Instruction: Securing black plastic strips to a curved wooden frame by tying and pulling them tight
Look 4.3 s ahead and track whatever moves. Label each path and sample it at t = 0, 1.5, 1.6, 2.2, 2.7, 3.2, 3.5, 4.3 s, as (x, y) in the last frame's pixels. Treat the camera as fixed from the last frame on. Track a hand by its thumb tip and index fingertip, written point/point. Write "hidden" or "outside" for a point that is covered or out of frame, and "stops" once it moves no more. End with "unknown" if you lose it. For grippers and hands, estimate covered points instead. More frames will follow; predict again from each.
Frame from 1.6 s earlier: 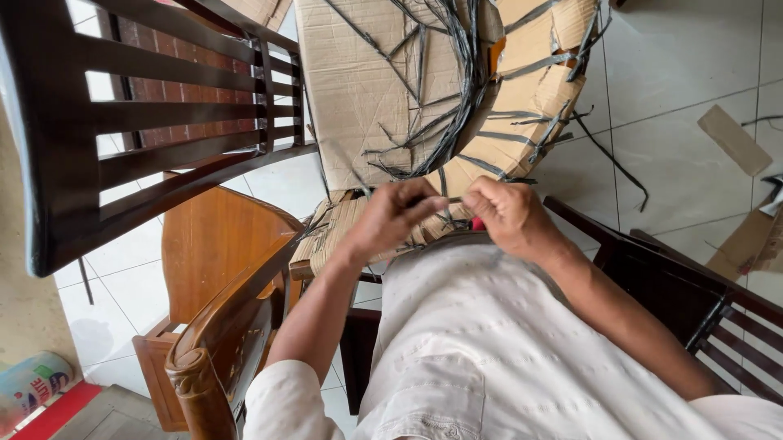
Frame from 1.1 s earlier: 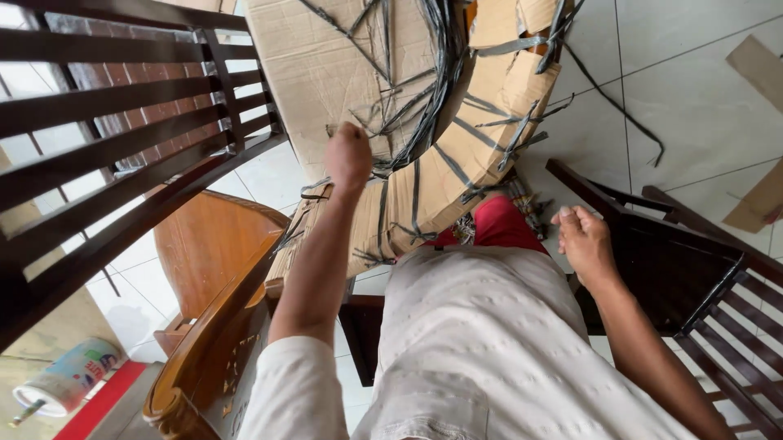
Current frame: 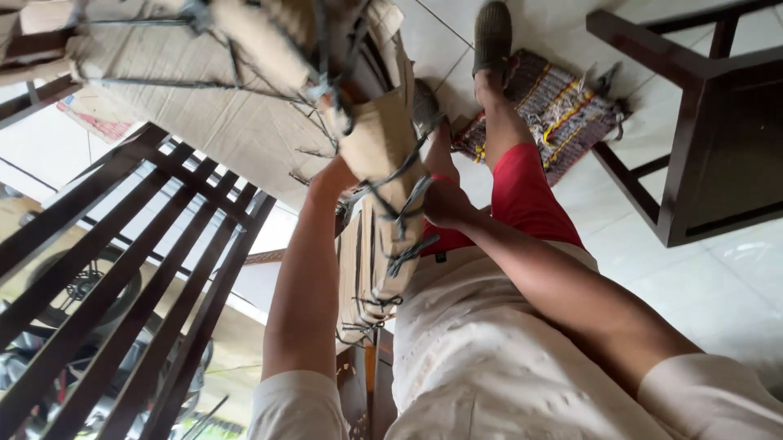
black plastic strip: hidden (430, 261) (414, 291) (412, 279) (406, 280) (415, 254) (423, 259) (404, 274)
left hand: (376, 172)/(372, 169) (320, 293)/(328, 288) (327, 347)/(340, 328) (400, 326)/(402, 308) (377, 301)/(379, 288) (411, 274)/(412, 272) (410, 284)/(415, 279) (394, 245)/(397, 246)
right hand: (424, 204)/(423, 204) (464, 246)/(472, 242) (452, 264)/(461, 260) (416, 303)/(421, 303) (397, 319)/(409, 328) (412, 316)/(426, 321) (432, 320)/(440, 321) (399, 298)/(394, 293)

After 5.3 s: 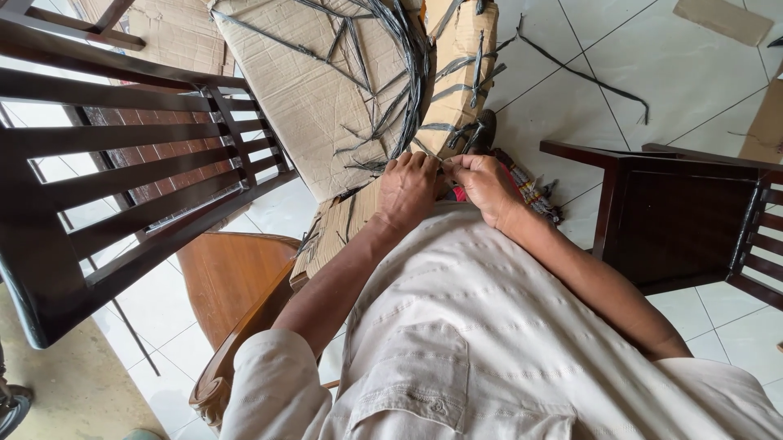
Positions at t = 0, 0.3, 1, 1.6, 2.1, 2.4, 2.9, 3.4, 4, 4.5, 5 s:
black plastic strip: (440, 164) (441, 165) (463, 177) (433, 136) (431, 130) (427, 129) (428, 136) (435, 139) (439, 139) (437, 157) (445, 155)
left hand: (445, 182)/(432, 171) (432, 169)/(425, 175) (448, 164)/(449, 170) (444, 162)/(440, 168) (442, 160)/(443, 166) (443, 156)/(443, 162) (440, 147)/(434, 140) (439, 165)/(433, 130) (434, 169)/(440, 143) (438, 176)/(432, 168) (433, 173)/(427, 174)
right hand: (439, 165)/(435, 168) (450, 161)/(450, 162) (480, 183)/(486, 194) (462, 153)/(448, 140) (448, 152)/(439, 146) (450, 152)/(446, 149) (440, 157)/(443, 147) (442, 151)/(441, 149) (447, 162)/(442, 162) (446, 166)/(440, 166) (457, 154)/(453, 149)

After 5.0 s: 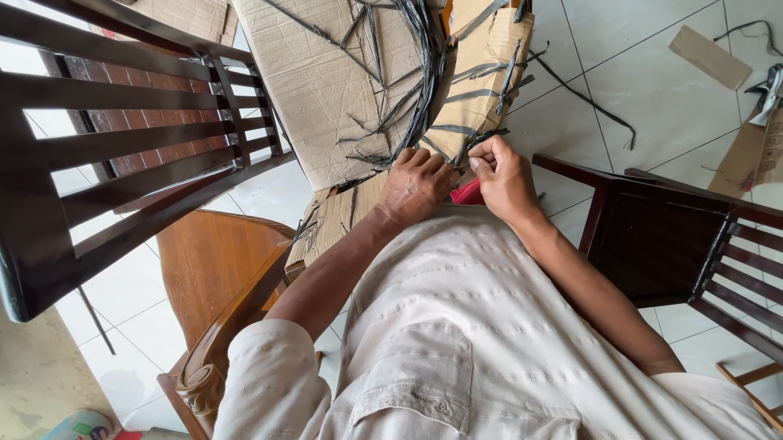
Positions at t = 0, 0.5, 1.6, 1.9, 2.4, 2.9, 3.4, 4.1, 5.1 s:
black plastic strip: hidden hidden hidden hidden (424, 53) (394, 71) (362, 110) (323, 137) (299, 88)
left hand: (449, 176)/(442, 176) (424, 186)/(423, 181) (417, 98)/(416, 91) (431, 78)/(425, 55) (410, 61)/(415, 66) (373, 99)/(377, 113) (319, 148)/(317, 155) (265, 202)/(261, 208) (320, 150)/(325, 150)
right hand: (473, 160)/(469, 154) (490, 158)/(489, 151) (587, 154)/(584, 157) (595, 162)/(587, 163) (581, 166)/(577, 169) (535, 200)/(534, 197) (537, 187)/(533, 182) (544, 194)/(540, 188) (499, 210)/(496, 208)

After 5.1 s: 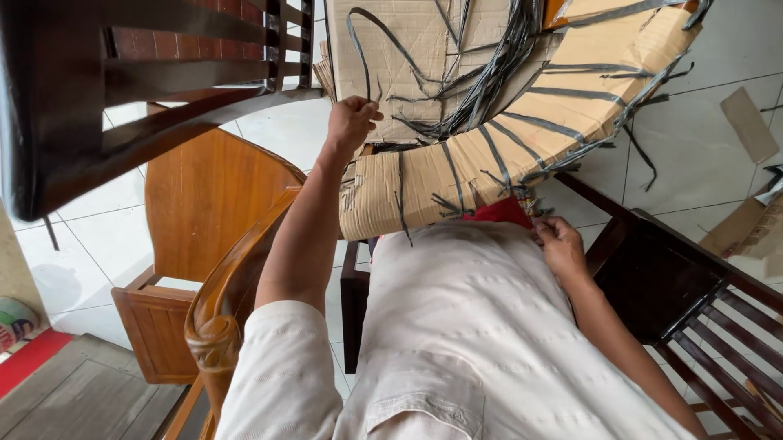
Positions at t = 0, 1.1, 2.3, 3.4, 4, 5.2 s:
black plastic strip: (373, 24) (406, 65) (409, 40) (442, 179) (426, 186) (414, 197)
left hand: (374, 104)/(377, 105) (409, 130)/(407, 126) (378, 141)/(374, 146) (442, 172)/(440, 170) (440, 205)/(435, 196) (416, 194)/(421, 183)
right hand: (538, 224)/(534, 220) (501, 230)/(498, 229) (397, 183)/(399, 175) (431, 223)/(430, 231) (437, 180)/(438, 184) (423, 197)/(422, 192)

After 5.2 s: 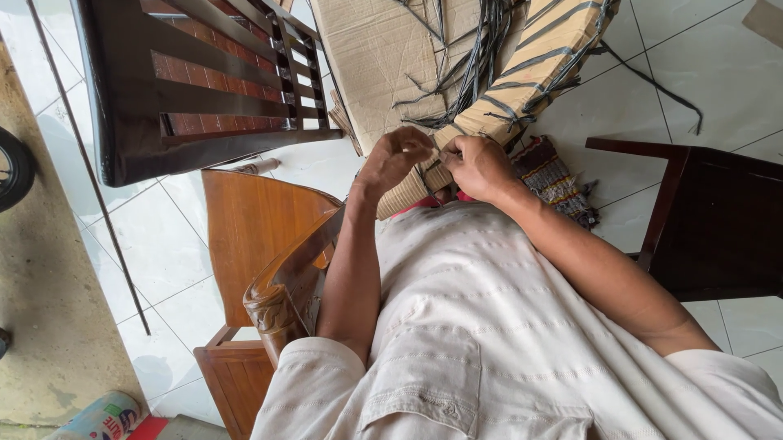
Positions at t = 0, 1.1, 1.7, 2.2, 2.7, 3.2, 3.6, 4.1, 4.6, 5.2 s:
black plastic strip: (433, 161) (458, 179) (443, 153) (443, 157) (441, 155) (440, 162) (445, 157) (444, 158) (444, 163) (448, 172)
left hand: (433, 155)/(436, 146) (457, 179)/(457, 173) (452, 173)/(452, 167) (450, 160)/(448, 156) (439, 171)/(435, 138) (436, 167)/(434, 139) (437, 163)/(438, 149) (445, 167)/(439, 165) (436, 167)/(432, 167) (431, 168)/(430, 166)
right hand: (441, 157)/(441, 157) (470, 189)/(468, 192) (455, 166)/(448, 157) (449, 167)/(452, 164) (446, 159)/(447, 156) (449, 167)/(450, 166) (448, 162)/(448, 163) (445, 158)/(447, 160) (451, 169)/(456, 166) (465, 180)/(467, 180)

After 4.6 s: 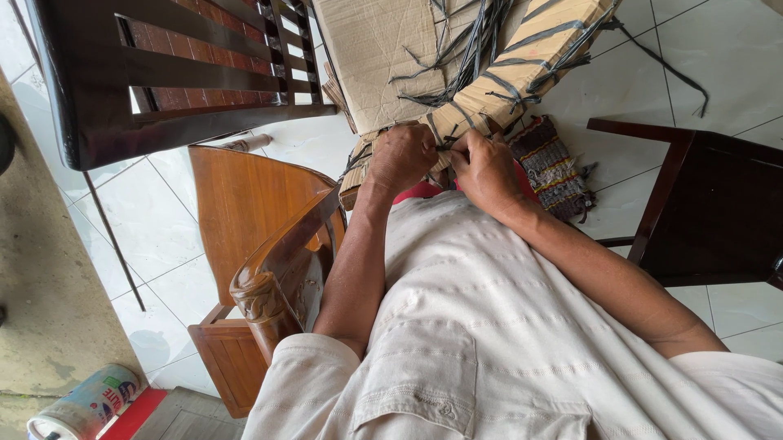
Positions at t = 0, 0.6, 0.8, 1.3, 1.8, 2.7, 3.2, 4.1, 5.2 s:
black plastic strip: hidden hidden hidden hidden (467, 39) outside (361, 21) (387, 75) (376, 65)
left hand: (434, 151)/(431, 150) (429, 151)/(428, 149) (432, 151)/(430, 148) (442, 78)/(446, 76) (467, 62)/(454, 58) (375, 4)/(378, 19) (385, 88)/(385, 104) (395, 137)/(390, 151) (390, 124)/(385, 134)
right hand: (451, 154)/(456, 150) (464, 165)/(467, 165) (466, 173)/(467, 171) (568, 189)/(562, 188) (589, 159)/(579, 167) (543, 182)/(536, 180) (520, 211)/(516, 210) (427, 188)/(428, 180) (385, 181)/(384, 188)

